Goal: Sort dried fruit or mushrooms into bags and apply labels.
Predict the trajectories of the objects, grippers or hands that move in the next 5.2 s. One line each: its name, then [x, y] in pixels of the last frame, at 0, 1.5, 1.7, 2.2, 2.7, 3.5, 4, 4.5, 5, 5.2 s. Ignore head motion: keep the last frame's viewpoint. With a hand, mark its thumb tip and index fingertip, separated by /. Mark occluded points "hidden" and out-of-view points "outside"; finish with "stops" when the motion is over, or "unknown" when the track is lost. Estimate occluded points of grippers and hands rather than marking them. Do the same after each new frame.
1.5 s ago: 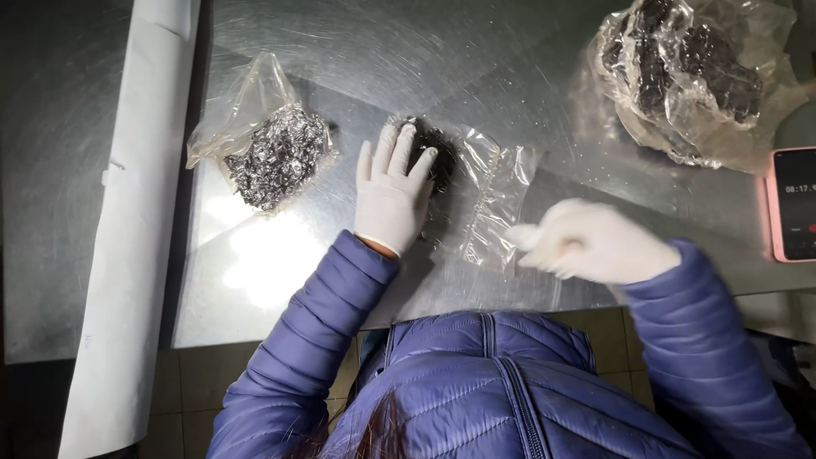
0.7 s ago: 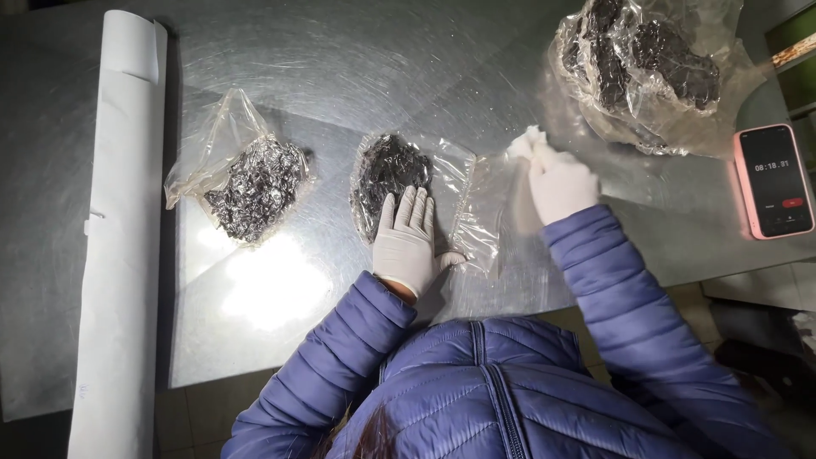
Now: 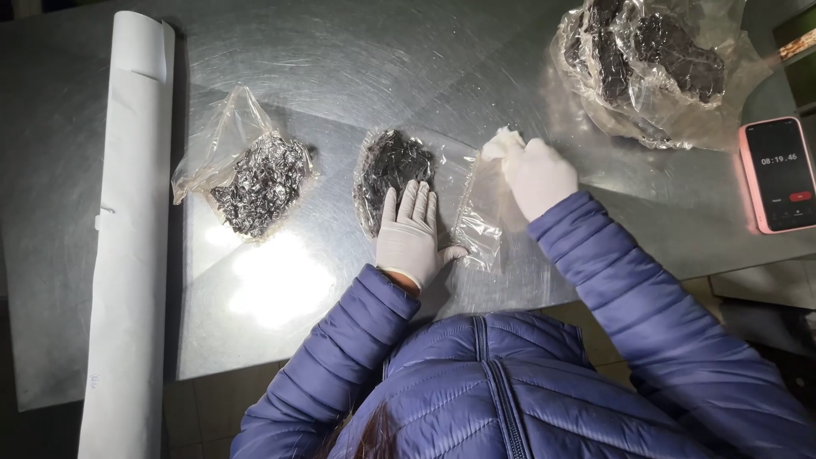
crumpled white tissue: [504, 145] [547, 280] [569, 229] [507, 184] [493, 168] [520, 165] [481, 205] [485, 206] [470, 241] [474, 245]
left hand: [466, 254]/[428, 189] [517, 219]/[466, 191] [497, 211]/[473, 196] [476, 199]/[466, 205] [475, 202]/[469, 208] [477, 202]/[470, 209] [471, 196]/[474, 200] [471, 204]/[465, 195] [472, 195]/[471, 192] [478, 195]/[471, 192]
right hand: [508, 157]/[514, 146] [555, 266]/[551, 272] [608, 228]/[612, 231] [521, 180]/[511, 162] [491, 177]/[493, 169] [520, 153]/[515, 162] [477, 215]/[476, 211] [481, 217]/[480, 208] [474, 256]/[465, 255] [480, 266]/[471, 268]

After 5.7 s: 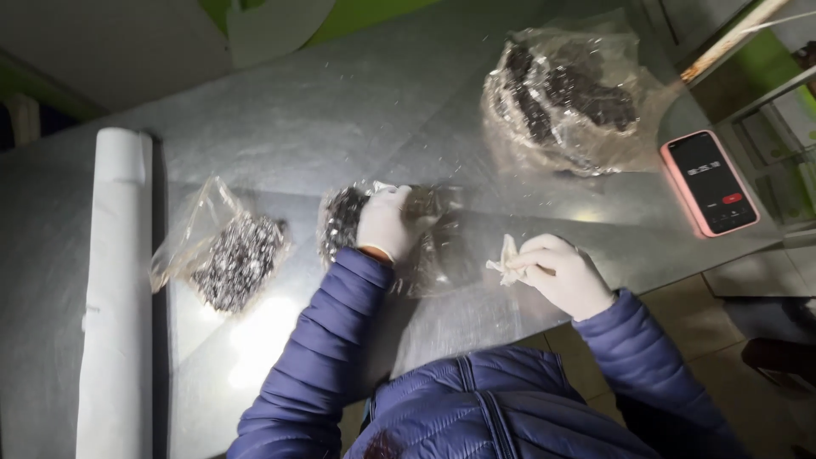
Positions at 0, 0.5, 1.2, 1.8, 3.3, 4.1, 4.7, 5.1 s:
clear bag of dark dried pieces: [389, 236] [351, 260] [479, 108] [507, 81] stops
clear bag of dark dried pieces: [226, 251] [226, 251] [226, 251] [226, 251] [328, 279] [352, 256] [343, 272] [343, 269]
crumpled white tissue: [509, 261] [524, 266] [562, 271] [598, 246] [410, 259] [407, 292] [356, 221] [351, 190]
left hand: [438, 219]/[416, 204] [367, 221]/[358, 211] [491, 53]/[486, 62] [480, 150]/[447, 103] [280, 252]/[287, 256] [353, 289]/[345, 258] [359, 298]/[346, 261] [355, 301]/[340, 263]
right hand: [522, 272]/[512, 268] [544, 275]/[537, 268] [582, 280]/[576, 270] [616, 253]/[609, 244] [400, 247]/[394, 251] [419, 266]/[409, 268] [357, 236]/[355, 237] [344, 202]/[352, 203]

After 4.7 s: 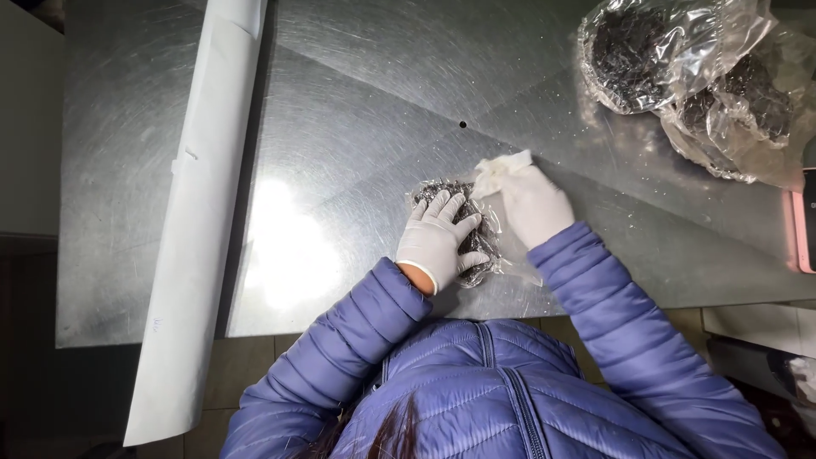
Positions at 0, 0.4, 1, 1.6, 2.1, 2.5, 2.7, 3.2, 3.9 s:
crumpled white tissue: [500, 173] [524, 139] [481, 175] [541, 183] [540, 205] [525, 260] [557, 265] [503, 171] [599, 171]
left hand: [486, 259]/[476, 214] [482, 261]/[471, 215] [484, 263]/[474, 217] [483, 257]/[472, 209] [480, 255]/[471, 206] [480, 253]/[471, 205] [469, 253]/[468, 208] [485, 275]/[497, 240] [511, 187]/[506, 175]
right hand: [501, 192]/[495, 191] [519, 153]/[522, 156] [481, 185]/[473, 180] [547, 191]/[538, 182] [558, 219]/[549, 206] [536, 276]/[524, 271] [577, 275]/[563, 274] [512, 178]/[508, 177] [546, 197]/[523, 175]

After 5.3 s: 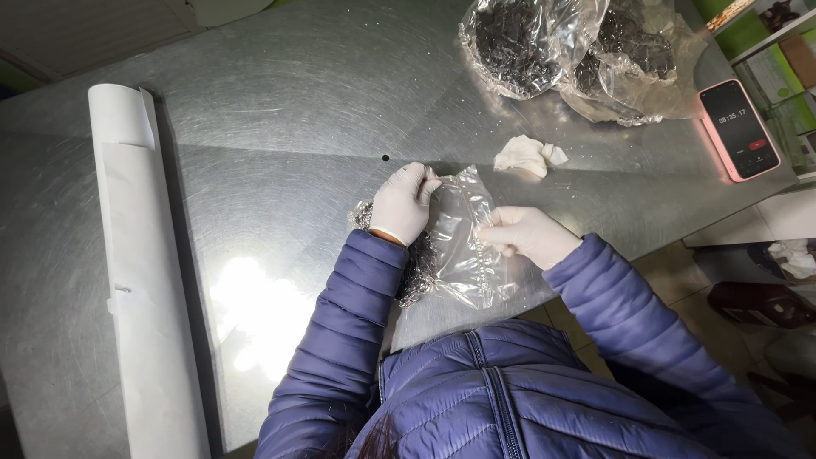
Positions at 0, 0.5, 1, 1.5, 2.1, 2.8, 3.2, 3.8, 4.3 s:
clear bag of dark dried pieces: [436, 240] [435, 238] [438, 239] [428, 230] [442, 223] [438, 229] [445, 234] stops
crumpled white tissue: [528, 157] [528, 157] [528, 157] [547, 153] [600, 141] [566, 200] [545, 218] [563, 217] [525, 241]
left hand: [439, 181]/[430, 182] [432, 178]/[422, 180] [431, 181]/[423, 180] [510, 228]/[496, 225] [502, 243]/[488, 239] [498, 241]/[487, 244] [525, 257]/[495, 252] [511, 255]/[494, 257] [502, 239]/[492, 244]
right hand: [483, 237]/[481, 239] [499, 274]/[496, 274] [521, 281]/[521, 285] [569, 179]/[566, 161] [603, 137]/[588, 125] [571, 199]/[560, 190] [551, 217]/[540, 210] [568, 214]/[558, 203] [526, 239]/[524, 228]

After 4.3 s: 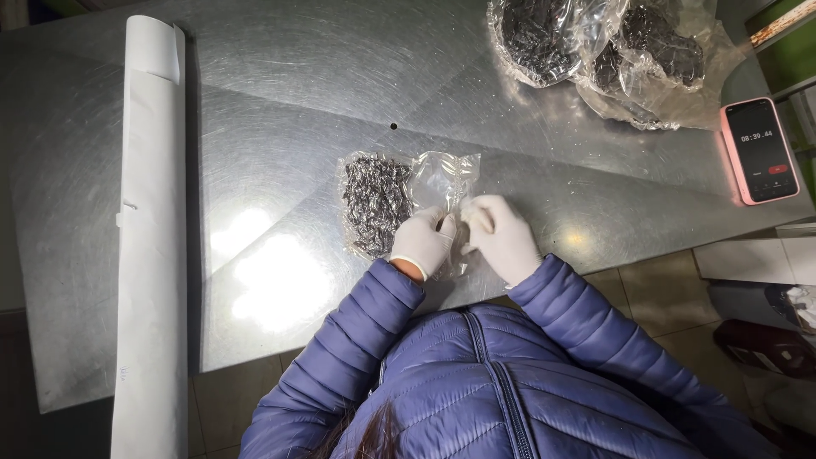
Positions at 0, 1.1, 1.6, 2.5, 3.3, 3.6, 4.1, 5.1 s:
clear bag of dark dried pieces: [405, 207] [404, 210] [404, 209] [385, 195] [457, 171] [441, 176] [431, 193] [425, 183]
crumpled white tissue: [473, 219] [453, 196] [455, 193] [445, 194] [519, 181] [502, 164] [394, 152] [384, 121]
left hand: [452, 216]/[444, 221] [452, 229]/[443, 235] [454, 232]/[444, 236] [441, 190]/[433, 203] [402, 162]/[405, 177] [355, 200]/[354, 188] [442, 270]/[425, 208] [440, 270]/[421, 208]
right hand: [471, 216]/[471, 205] [467, 209]/[464, 204] [462, 210]/[461, 206] [452, 215]/[446, 217] [521, 181]/[510, 178] [498, 170]/[491, 157] [406, 149]/[406, 154] [404, 119]/[406, 123]

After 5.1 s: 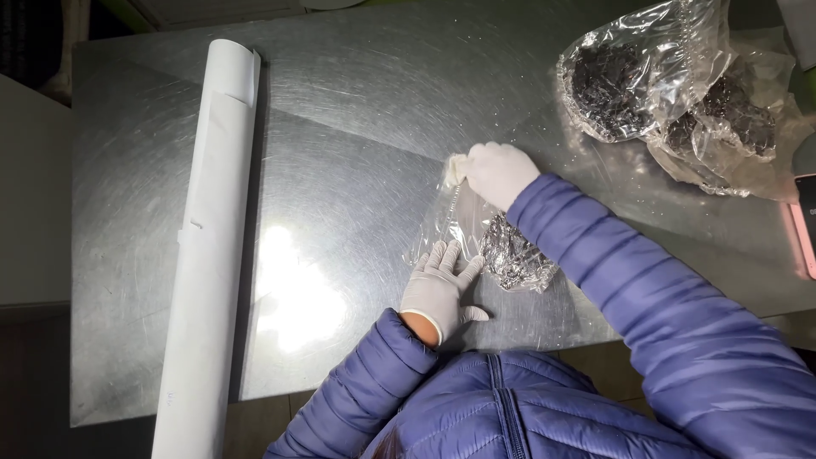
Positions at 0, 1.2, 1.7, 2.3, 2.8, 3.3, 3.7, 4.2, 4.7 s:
clear bag of dark dried pieces: [487, 232] [495, 232] [506, 239] [526, 233] [566, 209] [521, 232] [500, 258] [471, 269] [427, 273]
crumpled white tissue: [456, 170] [489, 215] [603, 195] [634, 214] stops
long roll of white paper: [210, 249] [210, 249] [210, 249] [210, 249] [210, 249] [210, 249] [210, 249] [235, 276] [246, 279]
left hand: [490, 319]/[478, 254] [491, 315]/[482, 256] [474, 278]/[444, 242] [494, 241]/[503, 249] [509, 247]/[513, 223] [449, 230]/[433, 188] [426, 191]/[433, 189] [260, 251]/[250, 241] [311, 347]/[301, 320]
right hand: [473, 170]/[473, 173] [505, 204]/[498, 208] [607, 202]/[605, 213] [505, 295]/[537, 236] [569, 256]/[556, 240] [571, 219]/[553, 213] [539, 231]/[523, 226] [497, 245]/[487, 230] [310, 310]/[287, 302]

